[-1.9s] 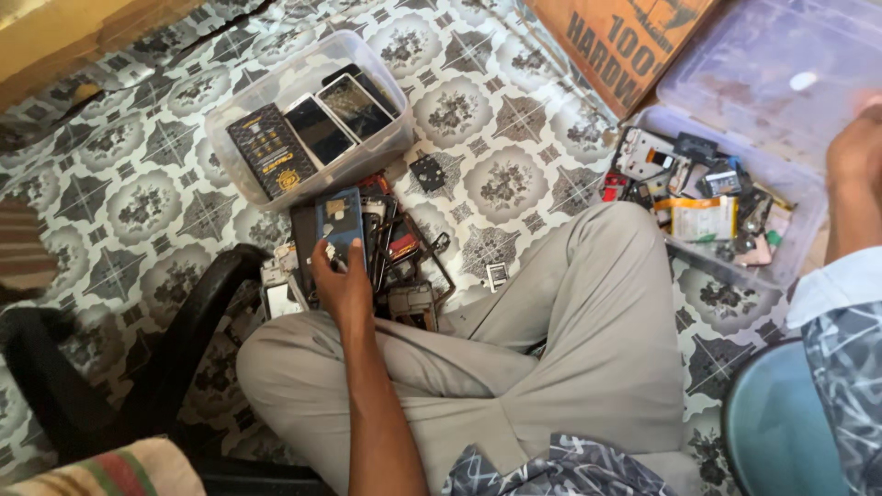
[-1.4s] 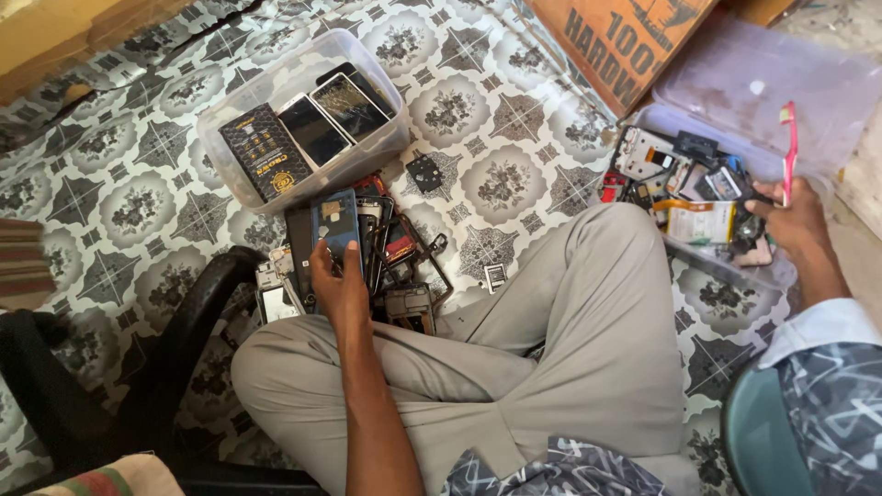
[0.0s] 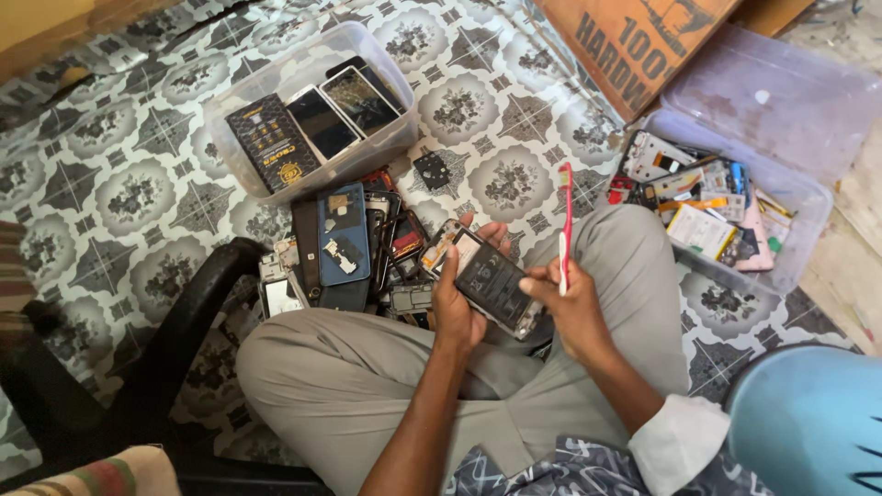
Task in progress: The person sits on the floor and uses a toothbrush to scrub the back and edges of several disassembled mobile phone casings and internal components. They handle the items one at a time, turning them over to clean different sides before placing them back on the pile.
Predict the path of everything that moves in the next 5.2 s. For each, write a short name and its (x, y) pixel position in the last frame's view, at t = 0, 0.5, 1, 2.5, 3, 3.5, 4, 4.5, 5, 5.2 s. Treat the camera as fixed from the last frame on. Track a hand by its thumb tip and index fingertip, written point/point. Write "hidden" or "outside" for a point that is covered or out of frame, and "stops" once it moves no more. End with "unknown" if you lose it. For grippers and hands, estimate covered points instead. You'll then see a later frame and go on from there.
pink and white toothbrush: (565, 227) (535, 246) (817, 179) (469, 291) (528, 278) (589, 121) (583, 133) (519, 245) (505, 304) (488, 326)
phone chassis with orange adhesive: (482, 280) (480, 272) (487, 286) (510, 322) (499, 305) (479, 288) (471, 281) (455, 274) (430, 272) (428, 272)
black phone battery: (493, 284) (501, 281) (729, 169) (712, 192) stops
white battery with yellow adhesive: (464, 252) (459, 260) (478, 277) (505, 311) (520, 312) (544, 216) (512, 207) (518, 230) stops
left hand: (454, 247)/(469, 215) (469, 250)/(456, 222) (413, 251)/(472, 224) (474, 253)/(511, 258) (448, 246)/(505, 249) (414, 246)/(473, 232) (403, 247)/(458, 225) (377, 252)/(435, 217) (347, 268)/(397, 220) (345, 270)/(395, 220)
right hand: (524, 285)/(545, 277) (497, 309)/(523, 265) (740, 165)/(748, 161) (504, 290)/(493, 273) (527, 283)/(520, 285) (560, 172)/(559, 173) (572, 166)/(556, 161) (546, 279)/(539, 268) (549, 343)/(536, 319) (542, 353)/(526, 330)

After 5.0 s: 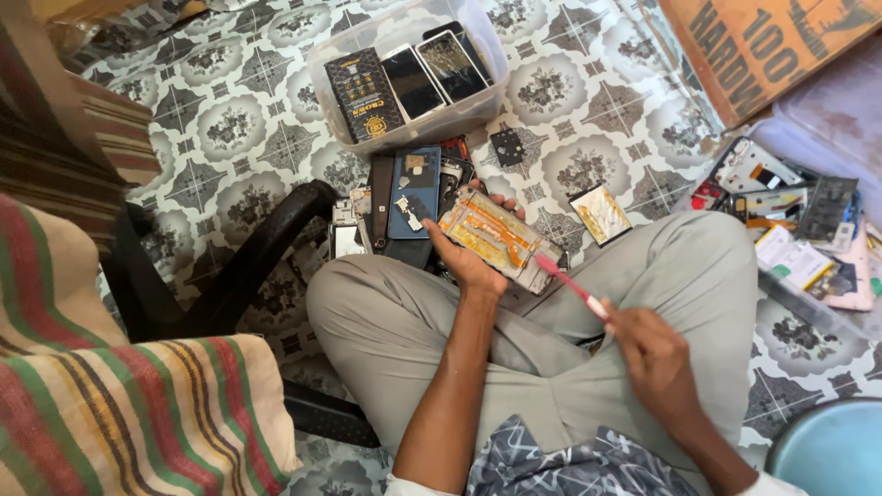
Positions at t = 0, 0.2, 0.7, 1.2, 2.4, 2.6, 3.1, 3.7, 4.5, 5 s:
pink and white toothbrush: (572, 285) (550, 304) (541, 297) (545, 301) (565, 310) (591, 277) (604, 275) (574, 287) (551, 316) (580, 289)
left hand: (422, 222)/(478, 184) (419, 223)/(476, 183) (421, 220)/(479, 181) (427, 219)/(485, 183) (420, 218)/(480, 181) (420, 220)/(478, 183) (421, 219)/(481, 182) (425, 218)/(486, 185) (429, 213)/(495, 182) (432, 212)/(497, 183)
right hand: (611, 332)/(602, 306) (601, 341)/(590, 315) (594, 333)/(583, 307) (600, 336)/(586, 320) (622, 340)/(616, 331) (626, 333)/(618, 315) (636, 323)/(630, 310) (612, 334)/(605, 308) (607, 332)/(601, 329) (617, 336)/(607, 305)

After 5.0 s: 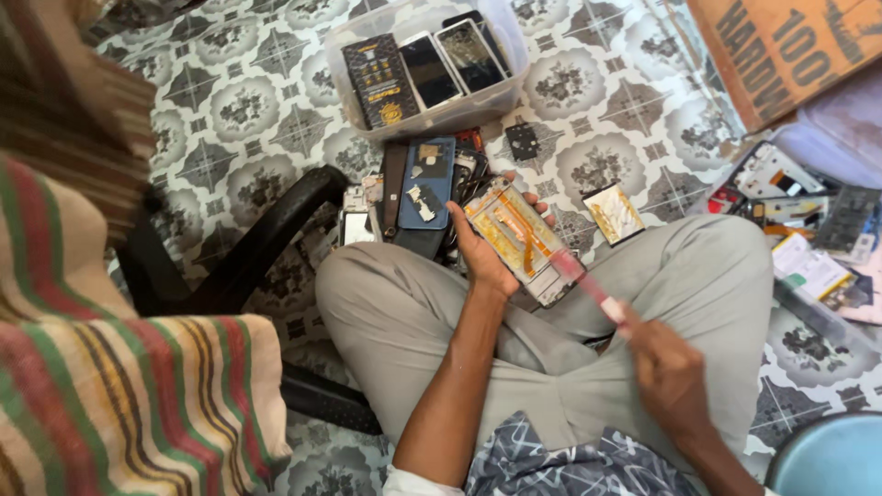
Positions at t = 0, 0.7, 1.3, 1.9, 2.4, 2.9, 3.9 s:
pink and white toothbrush: (591, 288) (552, 301) (572, 266) (587, 255) (570, 254) (562, 257) (549, 252)
phone chassis with orange adhesive: (521, 242) (523, 245) (536, 247) (542, 251) (542, 254) (546, 254) (549, 259)
left hand: (445, 204)/(512, 177) (450, 205)/(519, 178) (466, 202)/(537, 182) (474, 203)/(544, 187) (479, 201)/(549, 187) (488, 201)/(557, 187) (491, 204)/(563, 192)
right hand: (627, 337)/(619, 305) (603, 342)/(596, 318) (614, 324)/(604, 310) (616, 305)/(609, 287) (602, 301)/(595, 291) (593, 301)/(588, 275) (586, 291)/(584, 272)

